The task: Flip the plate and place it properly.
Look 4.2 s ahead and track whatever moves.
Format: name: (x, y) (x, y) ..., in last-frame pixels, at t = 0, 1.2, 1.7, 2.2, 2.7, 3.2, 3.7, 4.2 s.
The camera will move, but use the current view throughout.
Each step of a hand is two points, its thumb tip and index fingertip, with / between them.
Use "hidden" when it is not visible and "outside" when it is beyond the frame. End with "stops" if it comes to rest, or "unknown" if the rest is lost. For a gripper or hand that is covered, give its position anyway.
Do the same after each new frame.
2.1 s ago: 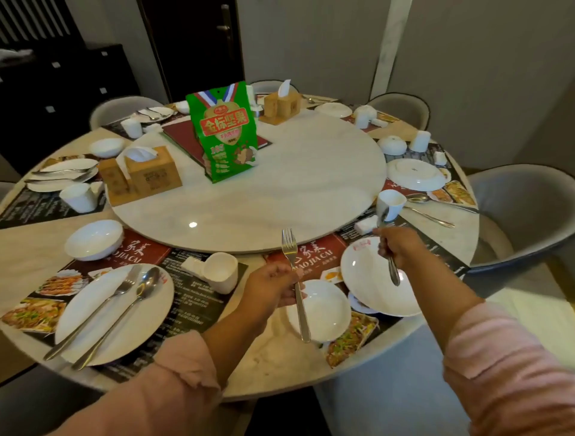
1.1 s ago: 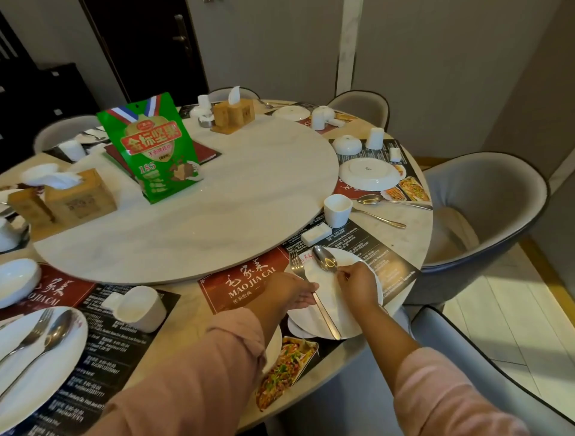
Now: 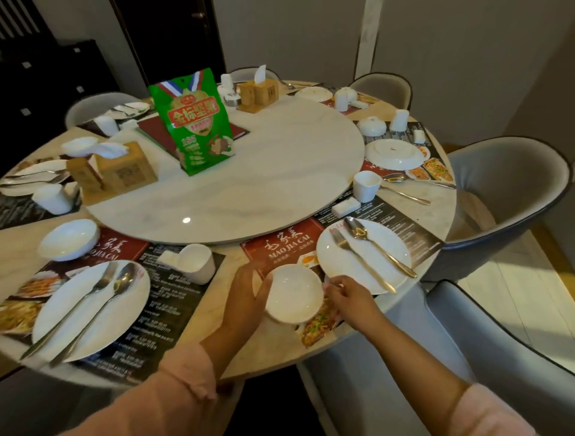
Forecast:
small white bowl: (293, 293) (277, 251) stops
left hand: (272, 274)/(264, 259) (253, 323)/(247, 290) (395, 371)/(381, 325) outside outside outside outside/(539, 192) (437, 144)/(415, 149)
right hand: (323, 282)/(326, 282) (293, 260)/(294, 268) (413, 364)/(408, 362) outside outside outside (574, 196)/(550, 178) (452, 154)/(439, 144)

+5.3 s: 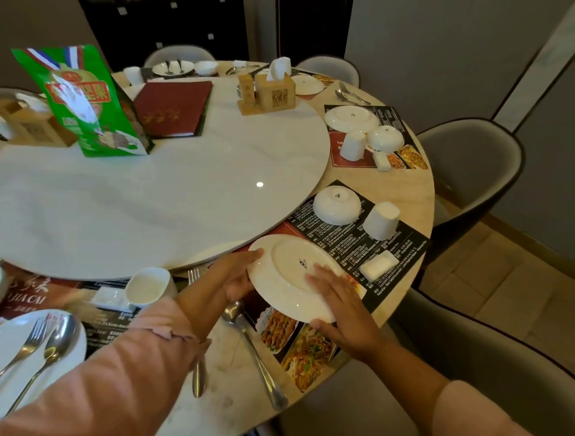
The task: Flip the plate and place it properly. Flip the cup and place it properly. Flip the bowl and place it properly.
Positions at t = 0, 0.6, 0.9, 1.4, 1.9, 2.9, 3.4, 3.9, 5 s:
white plate with red logo: (296, 277) (313, 257) (307, 280) stops
small white cup: (381, 220) (381, 220) (381, 220) (381, 220) (380, 222) (405, 201) stops
white ceramic chopstick rest: (379, 265) (379, 265) (379, 265) (379, 265) (379, 265) (381, 237) (374, 245) stops
left hand: (265, 255)/(266, 257) (260, 227)/(276, 230) (265, 244)/(280, 258) (286, 259)/(273, 251) (369, 263)/(362, 234) (383, 244)/(383, 223) (350, 200)/(342, 193) (330, 186)/(334, 189) (325, 181)/(328, 191)
right hand: (309, 314)/(306, 271) (358, 227)/(344, 226) (347, 248)/(344, 241) (346, 229)/(352, 216) (369, 230)/(384, 205) (391, 202)/(412, 188) (361, 197)/(388, 160) (325, 224)/(334, 184) (360, 185)/(361, 200)

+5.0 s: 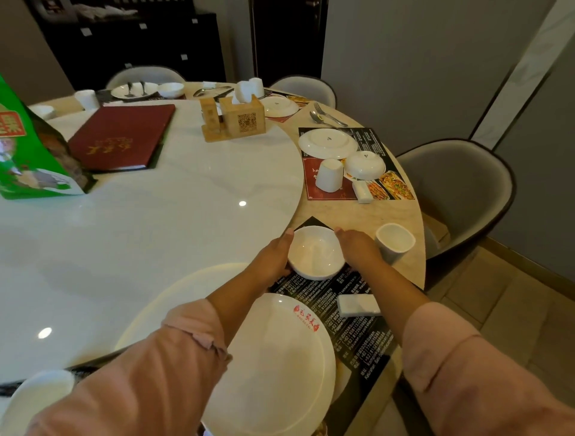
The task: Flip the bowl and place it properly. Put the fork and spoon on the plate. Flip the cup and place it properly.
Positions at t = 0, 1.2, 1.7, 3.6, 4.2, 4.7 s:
small white bowl: (315, 253) (302, 272) (302, 272) (314, 250) (206, 242) (191, 262)
white ceramic chopstick rest: (358, 305) (358, 305) (358, 305) (355, 297) (294, 248) (293, 249)
metal fork: hidden outside outside (254, 431) stops
metal spoon: hidden outside (266, 406) (298, 387) stops
left hand: (294, 227)/(300, 236) (120, 432)/(121, 418) (137, 429)/(139, 435) (303, 258)/(288, 256) (188, 262)/(191, 254) (173, 279)/(177, 270)
right hand: (339, 226)/(341, 240) outside (285, 345)/(286, 351) (349, 315)/(346, 290) (294, 262)/(289, 247) (300, 277)/(297, 278)

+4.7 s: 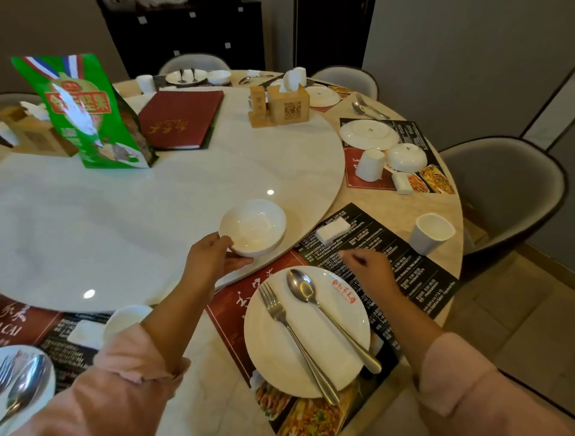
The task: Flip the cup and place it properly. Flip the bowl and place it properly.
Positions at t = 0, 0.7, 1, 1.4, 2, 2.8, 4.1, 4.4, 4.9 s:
white plate with red logo: (306, 331) (343, 316) (348, 314) (340, 306) stops
small white cup: (431, 233) (431, 233) (431, 233) (432, 232) (428, 230) (359, 207) stops
small white bowl: (252, 227) (245, 290) (251, 302) stops
left hand: (232, 243)/(233, 236) (217, 312)/(215, 290) (225, 322)/(218, 302) (227, 326)/(220, 307) (243, 281)/(224, 257) (308, 259)/(298, 229) outside outside outside
right hand: (340, 254)/(337, 256) (378, 277)/(371, 266) (381, 275)/(376, 264) (407, 244)/(413, 235) (413, 234)/(445, 212) (348, 211)/(367, 185) outside outside outside

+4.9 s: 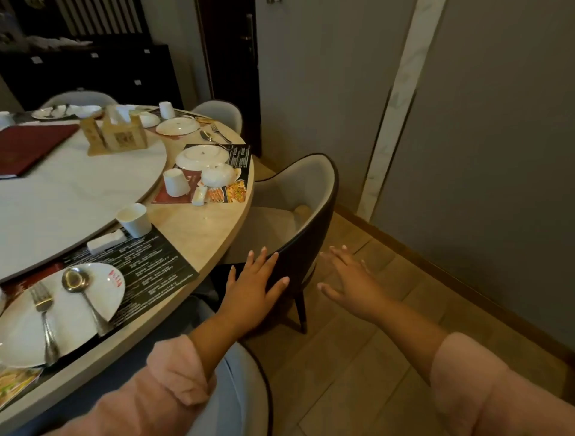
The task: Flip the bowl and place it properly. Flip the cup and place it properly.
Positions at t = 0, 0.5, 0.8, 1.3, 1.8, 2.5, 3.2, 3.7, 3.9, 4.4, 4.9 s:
small white bowl: (219, 175) (219, 175) (219, 175) (219, 173) (218, 175) (226, 162) (222, 157) stops
small white cup: (176, 183) (176, 183) (176, 183) (176, 183) (176, 183) (176, 183) (176, 183) (175, 191) (174, 189) (194, 192) (204, 205)
white ceramic chopstick rest: (199, 195) (199, 195) (199, 195) (199, 195) (199, 195) (199, 195) (202, 192) (181, 194) (182, 203) (181, 213) (184, 201)
left hand: (286, 276)/(277, 248) (293, 214)/(275, 201) (249, 201)/(231, 192) (220, 165)/(209, 163) (213, 159)/(211, 168) (206, 149)/(217, 147) (210, 193)/(189, 191) (193, 197)/(181, 193) (193, 204)/(180, 202) (189, 216)/(175, 210) (177, 197)/(169, 190)
right hand: (318, 281)/(320, 247) (308, 209)/(298, 188) (264, 190)/(255, 175) (230, 178)/(225, 162) (224, 186)/(205, 165) (222, 150)/(222, 161) (203, 148)/(200, 149) (182, 191)/(166, 182) (177, 189)/(166, 176) (192, 188)/(182, 176) (211, 201)/(189, 188)

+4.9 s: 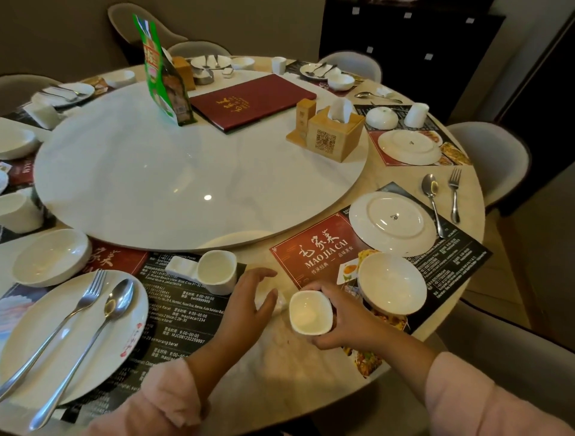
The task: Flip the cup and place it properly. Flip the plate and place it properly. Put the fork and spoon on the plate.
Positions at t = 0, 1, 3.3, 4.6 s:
small white cup: (311, 314) (299, 312) stops
white plate with red logo: (393, 223) (387, 223) (399, 220) (420, 227)
left hand: (276, 289)/(276, 271) (366, 200)/(352, 208) (388, 196)/(376, 203) (416, 313)/(383, 309)
right hand: (306, 343)/(300, 292) (391, 219)/(401, 200) (443, 229)/(442, 220) (474, 243)/(464, 239)

